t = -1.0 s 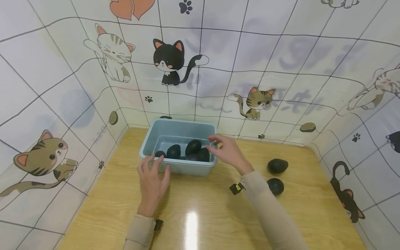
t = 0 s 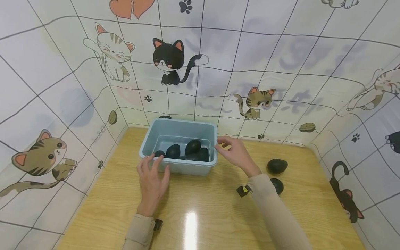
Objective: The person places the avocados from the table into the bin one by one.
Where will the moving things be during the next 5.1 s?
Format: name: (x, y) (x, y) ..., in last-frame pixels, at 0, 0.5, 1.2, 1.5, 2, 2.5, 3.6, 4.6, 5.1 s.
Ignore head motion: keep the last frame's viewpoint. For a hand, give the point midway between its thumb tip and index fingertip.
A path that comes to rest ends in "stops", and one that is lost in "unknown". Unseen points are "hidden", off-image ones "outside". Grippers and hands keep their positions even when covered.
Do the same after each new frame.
right hand: (218, 143) (219, 146) (221, 148) (222, 148) (222, 151) (224, 153) (227, 157) (234, 160) (236, 161)

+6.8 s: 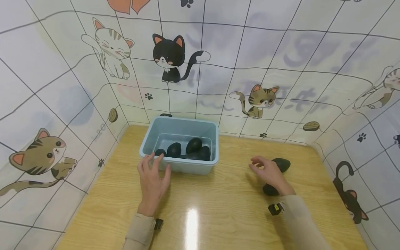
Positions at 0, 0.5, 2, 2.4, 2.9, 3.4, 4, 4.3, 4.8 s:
dark green avocado: (273, 188) (273, 188) (273, 188) (272, 183) (273, 184) (273, 184) (271, 182) (271, 181) (266, 179)
right hand: (253, 162) (256, 166) (266, 176) (267, 177) (270, 181) (270, 181) (267, 180) (266, 179) (262, 176)

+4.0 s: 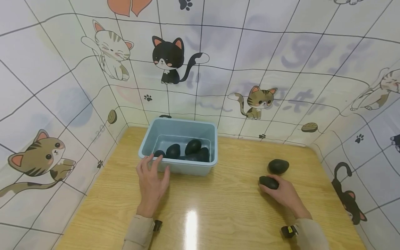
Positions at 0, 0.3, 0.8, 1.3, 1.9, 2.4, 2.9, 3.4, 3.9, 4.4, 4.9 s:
dark green avocado: (269, 183) (269, 181) (264, 179) (263, 178) (262, 174) (258, 169) (257, 166) (254, 162) (250, 158) (246, 155) (239, 153)
right hand: (266, 181) (265, 180) (261, 177) (259, 176) (258, 172) (254, 168) (253, 165) (250, 160) (246, 157) (241, 155) (235, 153)

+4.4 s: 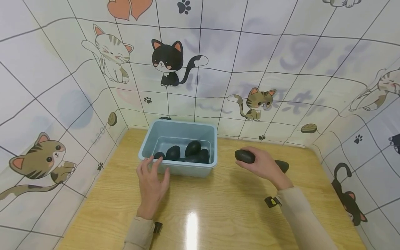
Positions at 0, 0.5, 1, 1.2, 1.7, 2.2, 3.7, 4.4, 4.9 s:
dark green avocado: (245, 156) (239, 154) (234, 152) (232, 150) (227, 149) (214, 147) (194, 150) (189, 149) (189, 149)
right hand: (240, 156) (234, 154) (230, 152) (228, 151) (221, 150) (210, 150) (202, 145) (214, 147) (222, 149)

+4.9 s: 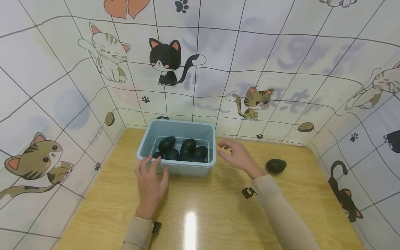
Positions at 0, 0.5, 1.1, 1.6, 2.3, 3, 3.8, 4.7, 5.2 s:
right hand: (220, 148) (224, 150) (229, 152) (233, 154) (242, 157) (251, 157) (259, 157) (267, 159) (271, 162)

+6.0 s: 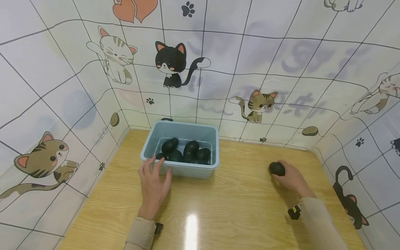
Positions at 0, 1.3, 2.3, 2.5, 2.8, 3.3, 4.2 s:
dark green avocado: (277, 169) (276, 167) (268, 163) (264, 163) (262, 164) (258, 162) (250, 160)
right hand: (279, 168) (276, 166) (267, 162) (264, 162) (261, 162) (257, 160) (249, 159)

